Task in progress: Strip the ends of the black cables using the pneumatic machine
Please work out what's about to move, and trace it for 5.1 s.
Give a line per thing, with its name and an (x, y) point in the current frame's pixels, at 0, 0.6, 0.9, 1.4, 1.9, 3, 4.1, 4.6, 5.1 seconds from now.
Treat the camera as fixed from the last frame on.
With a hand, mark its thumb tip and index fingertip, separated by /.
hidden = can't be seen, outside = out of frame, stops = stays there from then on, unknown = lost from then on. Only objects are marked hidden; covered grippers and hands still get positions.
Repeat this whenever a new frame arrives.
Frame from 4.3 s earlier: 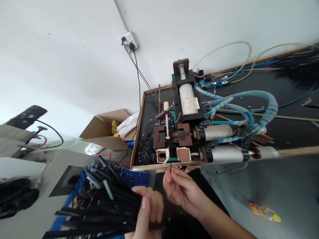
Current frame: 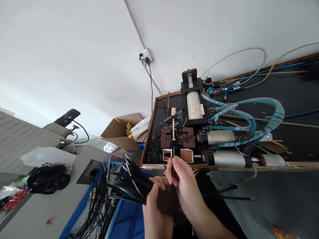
bundle of black cables: (137, 186) (133, 192) (134, 191) (134, 193) (133, 191) (124, 198) (125, 211) (130, 208) (121, 207)
single black cable: (172, 158) (168, 167) (176, 167) (177, 167) (175, 166) (167, 170) hidden hidden hidden
left hand: (157, 181)/(161, 190) (154, 188)/(157, 197) (157, 191)/(160, 200) (158, 190)/(162, 201) (157, 189)/(161, 197) (151, 198)/(152, 209) (150, 210)/(154, 221) (159, 209)/(160, 219) unknown
right hand: (172, 156)/(168, 170) (167, 171)/(165, 188) (176, 167)/(173, 183) (177, 166)/(177, 180) (175, 164)/(175, 177) (163, 188)/(163, 190) (170, 226)/(170, 233) outside (154, 209)/(151, 213)

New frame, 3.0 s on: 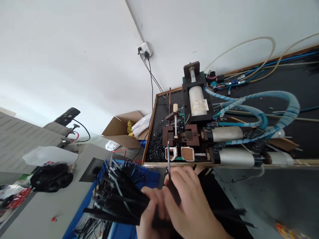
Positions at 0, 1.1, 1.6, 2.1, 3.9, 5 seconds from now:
bundle of black cables: (126, 199) (127, 214) (132, 210) (122, 209) (156, 197) (137, 195)
left hand: (154, 199)/(156, 210) (153, 212)/(157, 223) (163, 210)/(164, 220) unknown
right hand: (166, 187)/(166, 190) (175, 231)/(175, 237) outside (158, 210)/(154, 215) (178, 182)/(178, 200) (180, 183)/(171, 199)

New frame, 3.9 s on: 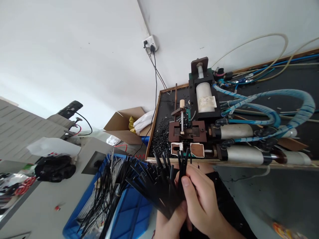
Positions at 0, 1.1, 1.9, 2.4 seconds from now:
bundle of black cables: (162, 189) (143, 187) (142, 181) (145, 181)
single black cable: hidden (191, 172) (174, 190) (176, 169)
left hand: (185, 197)/(181, 189) (166, 188)/(169, 190) (164, 183)/(166, 188) (166, 182)/(170, 183)
right hand: (185, 176)/(185, 193) (187, 176)/(178, 192) (175, 197)/(185, 213) (175, 172)/(175, 189)

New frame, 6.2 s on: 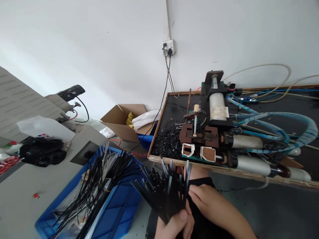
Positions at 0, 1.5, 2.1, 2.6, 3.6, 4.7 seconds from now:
bundle of black cables: (167, 196) (172, 194) (174, 190) (177, 188) (160, 183) (159, 187)
single black cable: hidden hidden hidden hidden (202, 187) (196, 173)
left hand: (183, 210)/(190, 216) (192, 202)/(193, 214) (200, 204)/(195, 222) (203, 200)/(200, 204) (175, 183)/(181, 194) (180, 187)/(185, 200)

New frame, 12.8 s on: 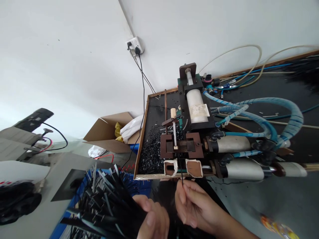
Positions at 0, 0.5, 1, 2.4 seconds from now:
right hand: (183, 184)/(183, 201) (181, 180)/(182, 197) (180, 180)/(182, 196) outside

